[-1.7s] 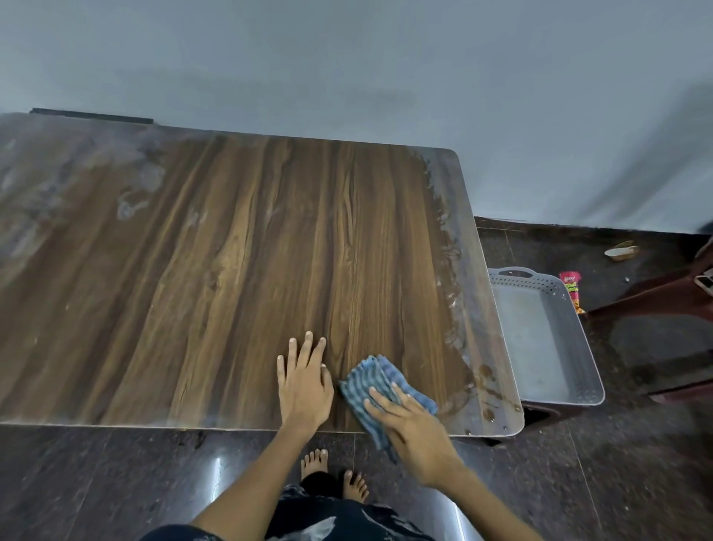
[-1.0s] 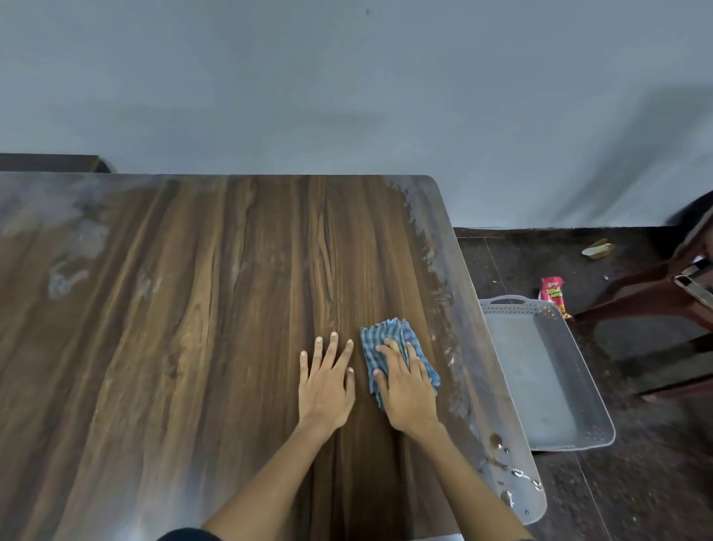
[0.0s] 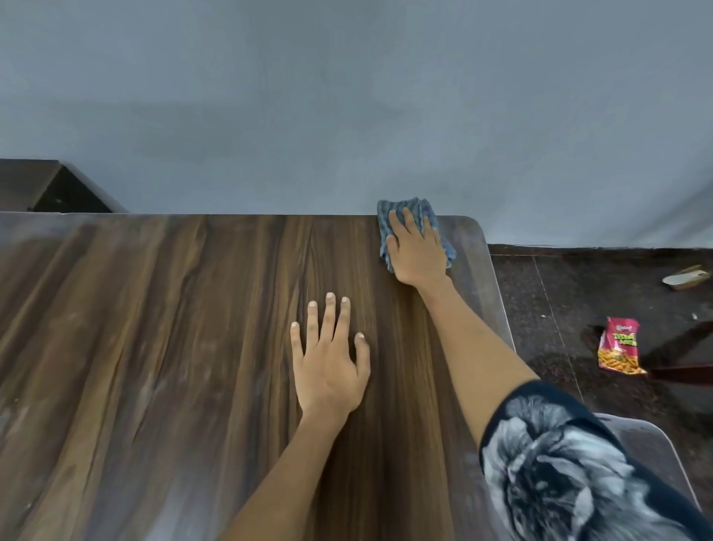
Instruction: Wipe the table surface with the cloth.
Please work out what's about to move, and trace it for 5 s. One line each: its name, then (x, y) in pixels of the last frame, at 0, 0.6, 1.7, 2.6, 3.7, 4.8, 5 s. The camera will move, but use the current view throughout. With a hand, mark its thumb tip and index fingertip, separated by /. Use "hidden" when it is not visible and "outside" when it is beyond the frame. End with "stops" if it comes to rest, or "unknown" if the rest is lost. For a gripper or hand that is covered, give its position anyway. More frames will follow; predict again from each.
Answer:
blue checked cloth: (412, 232) (451, 230) (470, 255) (445, 313) (501, 456) outside outside
left hand: (356, 331)/(341, 297) (351, 329)/(337, 299) (340, 336)/(334, 313) (332, 443)/(328, 403) outside/(304, 497) outside outside
right hand: (392, 234)/(395, 210) (432, 231)/(438, 205) (455, 260)/(461, 234) (423, 319)/(427, 286) (484, 465)/(491, 415) outside outside

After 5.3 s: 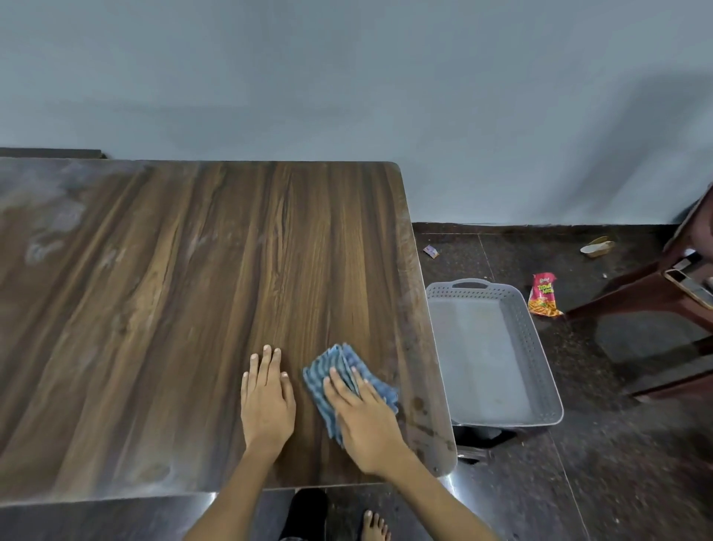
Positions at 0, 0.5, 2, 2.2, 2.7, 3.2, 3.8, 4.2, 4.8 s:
blue checked cloth: (345, 386) (362, 408) (397, 263) (393, 221) (382, 164) (338, 177) (394, 212) (397, 209) (400, 243)
left hand: (281, 376)/(273, 352) (290, 411)/(287, 395) (350, 270)/(356, 258) (356, 236)/(359, 225) (359, 236)/(361, 224) (358, 230)/(359, 220) (354, 231)/(356, 220) stops
right hand: (337, 410)/(327, 372) (354, 434)/(343, 391) (393, 268)/(389, 251) (388, 225)/(385, 212) (377, 170)/(378, 154) (334, 181)/(329, 164) (388, 225)/(392, 199) (388, 218)/(391, 197) (388, 259)/(395, 229)

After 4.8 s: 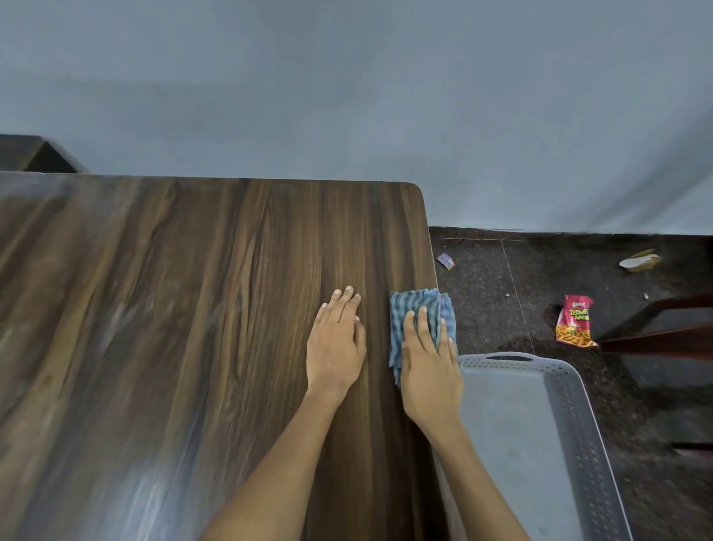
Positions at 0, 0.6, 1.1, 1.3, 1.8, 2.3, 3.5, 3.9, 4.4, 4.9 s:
blue checked cloth: (422, 329) (417, 425) (374, 357) (408, 431) (388, 469) (370, 459) outside outside outside outside
left hand: (352, 315)/(353, 291) (343, 358)/(342, 330) (329, 409)/(329, 371) (323, 422)/(327, 387) (315, 463)/(315, 421) (304, 500)/(305, 452) outside/(296, 502) outside outside outside
right hand: (404, 351)/(417, 307) (376, 513)/(393, 433) (353, 374)/(359, 331) (375, 481)/(394, 411) (361, 505)/(367, 445) (344, 491)/(353, 429) outside/(374, 517) outside outside outside

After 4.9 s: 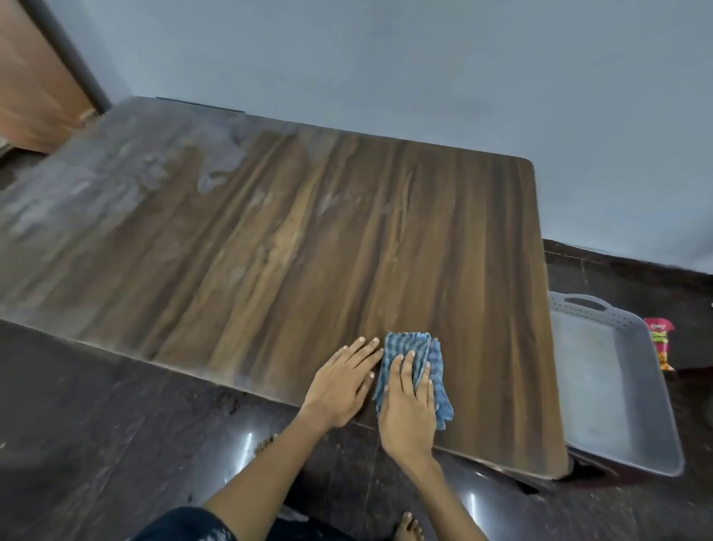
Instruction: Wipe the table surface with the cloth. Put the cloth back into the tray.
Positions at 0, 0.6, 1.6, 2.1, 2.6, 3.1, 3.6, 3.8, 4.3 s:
blue checked cloth: (414, 374) (270, 281) (258, 190) outside outside outside outside outside outside
left hand: (371, 368)/(380, 344) (233, 276)/(244, 260) (244, 173)/(245, 179) outside outside outside outside outside (690, 347)/(690, 344)
right hand: (389, 383)/(407, 348) (243, 283)/(262, 261) (244, 164)/(285, 181) outside outside outside outside outside outside

